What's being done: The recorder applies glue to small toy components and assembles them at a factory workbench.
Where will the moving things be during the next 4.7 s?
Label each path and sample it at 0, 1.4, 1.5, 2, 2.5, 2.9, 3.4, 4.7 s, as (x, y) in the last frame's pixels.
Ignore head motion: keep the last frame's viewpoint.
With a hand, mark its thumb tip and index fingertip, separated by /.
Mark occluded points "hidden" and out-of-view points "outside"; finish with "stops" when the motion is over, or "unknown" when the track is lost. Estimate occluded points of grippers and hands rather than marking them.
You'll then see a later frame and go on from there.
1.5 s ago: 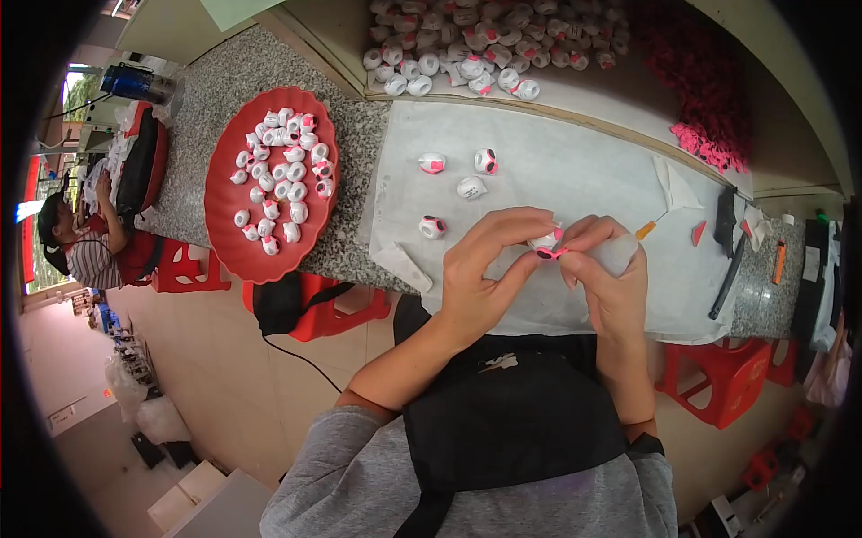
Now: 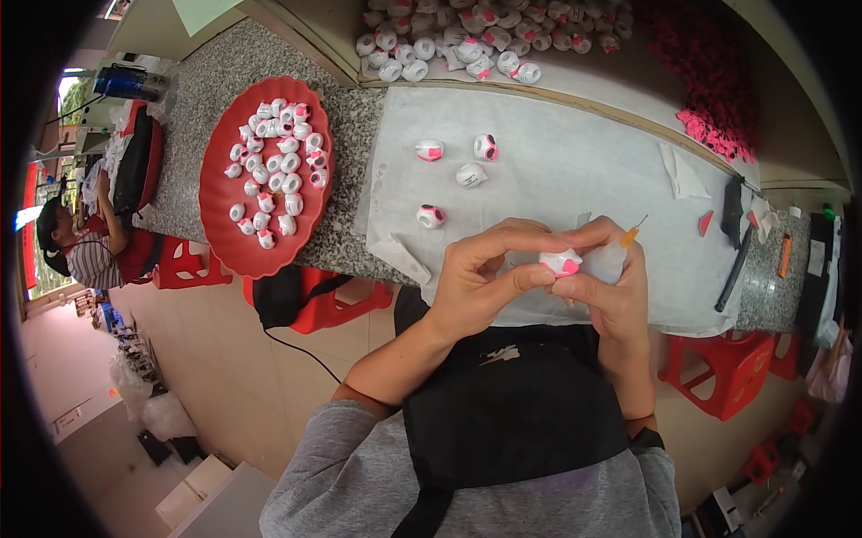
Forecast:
glue bottle with orange needle tip: (605, 261) (620, 250) (613, 249) (609, 265) (615, 243) (648, 239) (687, 254) (640, 351)
white toy cat head with pink bow: (560, 261) (550, 230) (551, 230) (557, 257) (449, 182) hidden hidden (447, 172)
white toy cat head with pink bow: hidden hidden hidden hidden hidden hidden (612, 107) (553, 250)
tiny pink toy sunglasses: (562, 274) (552, 226) (553, 235) (560, 269) hidden hidden hidden hidden
left hand: (548, 280)/(557, 248) (527, 233)/(544, 216) (537, 243)/(542, 217) (550, 276)/(552, 243) (457, 204)/(457, 183) (601, 61)/(610, 42) (619, 124)/(621, 104) (548, 278)/(547, 221)
right hand: (554, 285)/(563, 244) (578, 249)/(575, 213) (573, 253)/(570, 216) (558, 275)/(568, 233) (573, 252)/(584, 196) (648, 247)/(652, 209) (684, 266)/(686, 228) (599, 383)/(667, 338)

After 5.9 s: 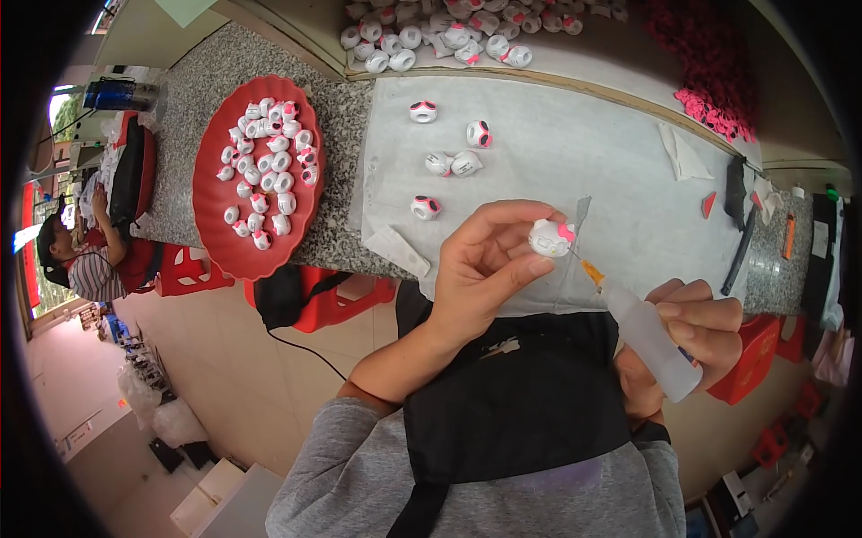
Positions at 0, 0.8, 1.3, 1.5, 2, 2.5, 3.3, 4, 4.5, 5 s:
glue bottle with orange needle tip: (651, 342) (645, 337) (685, 308) (706, 171) (675, 55) (661, 30) (651, 84) (647, 241) (626, 239) (603, 256)
white toy cat head with pink bow: (551, 238) (559, 242) (540, 224) (498, 192) (512, 191) (516, 205) (516, 204) (541, 215) (556, 230) (556, 243)
tiny pink toy sunglasses: hidden hidden hidden hidden hidden hidden (620, 81) (582, 241) (558, 241) (556, 254)
left hand: (548, 269)/(543, 210) (557, 269)/(562, 223) (538, 255)/(530, 199) (501, 223)/(485, 169) (516, 221)/(500, 167) (519, 235)/(507, 180) (520, 233)/(509, 179) (541, 242)/(532, 193) (545, 254)/(553, 220) (542, 264)/(554, 224)
right hand: (614, 368)/(675, 331) (602, 369)/(667, 325) (648, 317)/(702, 297) (690, 177)/(710, 142) (675, 61)/(672, 45) (654, 29)/(648, 10) (631, 92)/(639, 86) (595, 239)/(605, 229) (578, 245)/(586, 238) (549, 272)/(561, 220)

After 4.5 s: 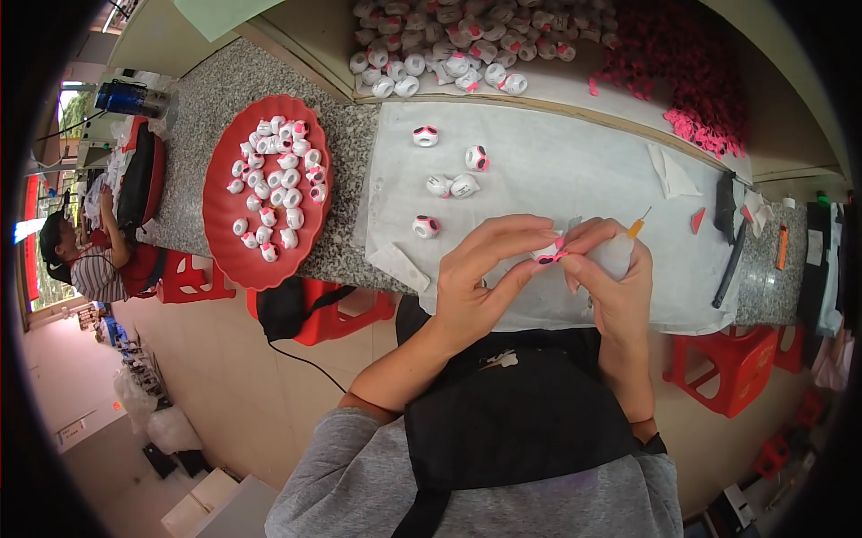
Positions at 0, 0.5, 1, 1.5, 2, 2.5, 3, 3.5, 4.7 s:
glue bottle with orange needle tip: (613, 256) (590, 271) (595, 269) (593, 266) (593, 267) (601, 253) (627, 246) (639, 254) (674, 314)
white toy cat head with pink bow: (547, 247) (546, 259) (552, 273) (550, 263) (550, 262) (517, 232) (416, 166) hidden (424, 153)
white toy cat head with pink bow: (513, 83) (513, 83) (513, 83) (513, 83) (513, 83) (513, 83) (513, 83) (513, 86) (550, 241)
tiny pink toy sunglasses: (550, 258) (546, 270) (554, 284) (551, 275) (546, 272) (517, 227) (422, 165) hidden (422, 157)
left hand: (537, 270)/(544, 238) (533, 279)/(544, 241) (537, 289)/(550, 262) (536, 283)/(546, 249) (540, 281)/(546, 249) (498, 230)/(517, 227) (426, 178)/(418, 153) (510, 103)/(500, 78) (548, 268)/(548, 219)
right hand: (568, 261)/(576, 254) (540, 286)/(551, 238) (548, 294)/(555, 257) (547, 284)/(549, 245) (553, 280)/(549, 243) (564, 257)/(563, 209) (598, 246)/(594, 212) (616, 261)/(619, 217) (671, 343)/(704, 293)

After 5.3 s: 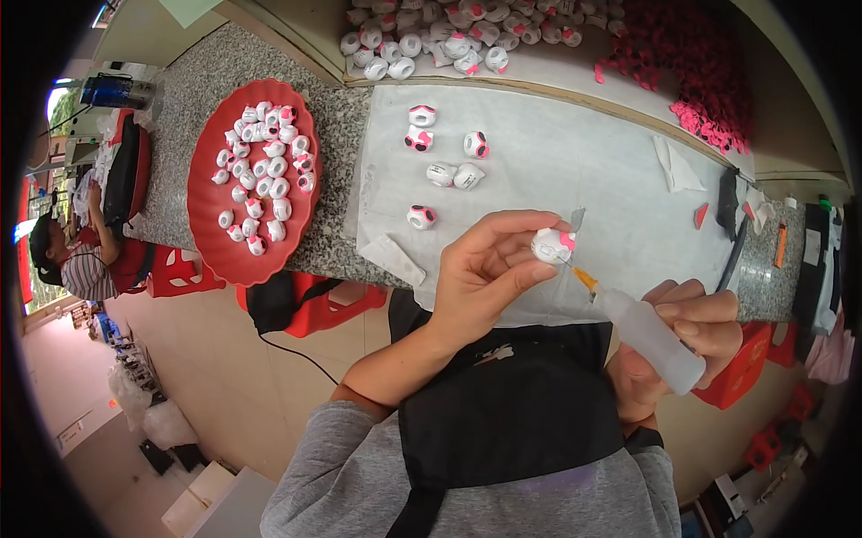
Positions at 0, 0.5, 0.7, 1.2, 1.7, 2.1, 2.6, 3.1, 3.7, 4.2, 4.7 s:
glue bottle with orange needle tip: (651, 339) (647, 340) (647, 343) (645, 342) (648, 342) (645, 341) (645, 339) (660, 327) (620, 90) (660, 175) (625, 242)
white toy cat head with pink bow: (554, 245) (553, 246) (553, 246) (550, 245) (554, 247) (557, 250) (554, 247) (552, 236) (467, 183) (496, 196) (550, 228)
tiny pink toy sunglasses: (598, 73) (598, 73) (598, 73) (598, 73) (598, 73) (598, 73) (598, 73) (598, 73) (595, 76) (610, 152) (562, 251)
right hand: (595, 373)/(678, 330) (593, 374)/(672, 330) (593, 375)/(673, 333) (589, 372)/(675, 335) (611, 371)/(673, 335) (608, 376)/(671, 334) (586, 368)/(674, 332) (614, 361)/(692, 317) (619, 94)/(613, 67) (627, 160)/(627, 151) (577, 252)/(587, 244)

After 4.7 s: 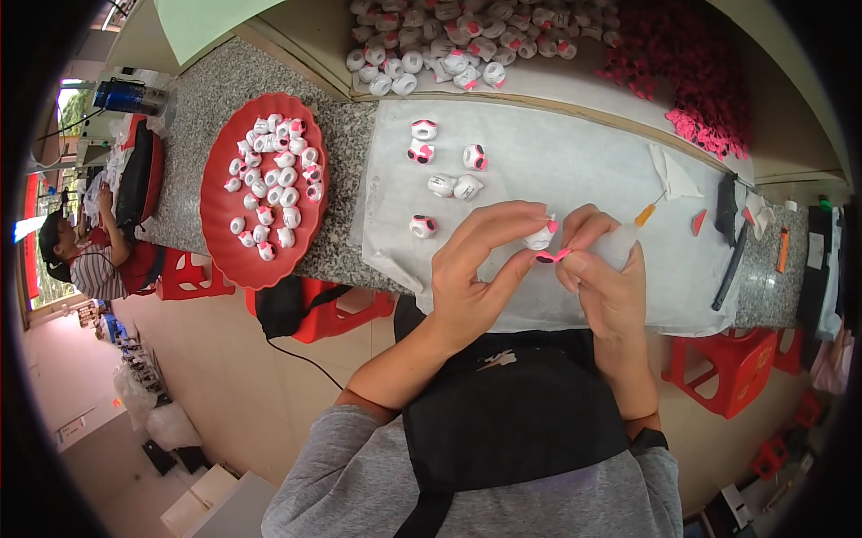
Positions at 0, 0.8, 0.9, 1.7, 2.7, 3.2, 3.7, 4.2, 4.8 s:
glue bottle with orange needle tip: (614, 247) (589, 263) (584, 266) (591, 267) (592, 269) (638, 243) (673, 265) (716, 305) (674, 267)
white toy cat head with pink bow: (541, 235) (535, 250) (539, 258) (547, 272) (547, 269) (526, 196) (495, 180) stops
tiny pink toy sunglasses: (552, 257) (532, 260) (537, 267) (545, 280) (539, 278) hidden hidden hidden hidden
black cloth scrap: (726, 206) (726, 206) (726, 206) (726, 206) (726, 206) (726, 206) (726, 206) (742, 239) (704, 197)
left hand: (527, 254)/(535, 219) (528, 275)/(529, 233) (529, 279)/(535, 241) (538, 290)/(544, 263) (539, 291)/(542, 257) (520, 206)/(533, 186) (635, 171)/(645, 165) (735, 235)/(739, 229) (697, 212)/(699, 213)
right hand: (568, 259)/(577, 250) (543, 278)/(559, 232) (537, 283)/(548, 232) (543, 292)/(552, 251) (550, 284)/(547, 246) (602, 245)/(606, 192) (674, 255)/(675, 225) (739, 293)/(741, 265) (691, 241)/(680, 224)

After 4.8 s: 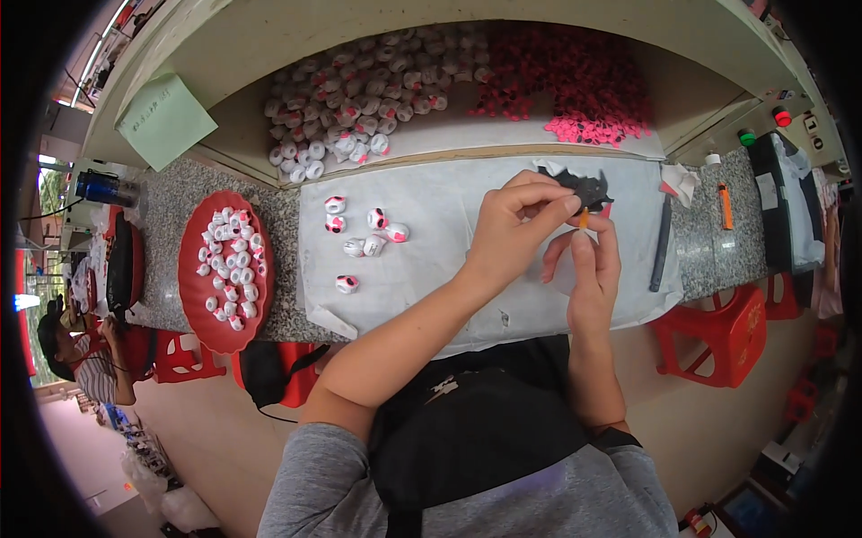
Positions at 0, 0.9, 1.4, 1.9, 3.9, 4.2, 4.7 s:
glue bottle with orange needle tip: (572, 264) (546, 319) (581, 308) (549, 283) hidden (492, 335) (487, 339)
black cloth scrap: (582, 188) (540, 134) (621, 198) stops
left hand: (574, 206)/(581, 206) (524, 111)/(527, 100) (554, 119)/(560, 108) (434, 100)/(434, 84) (419, 294)/(408, 252) (419, 296)/(408, 254) (427, 298)/(416, 256)
right hand: (581, 234)/(570, 222) (553, 284)/(542, 295) (597, 278)/(589, 260) (547, 276)/(551, 227) unknown

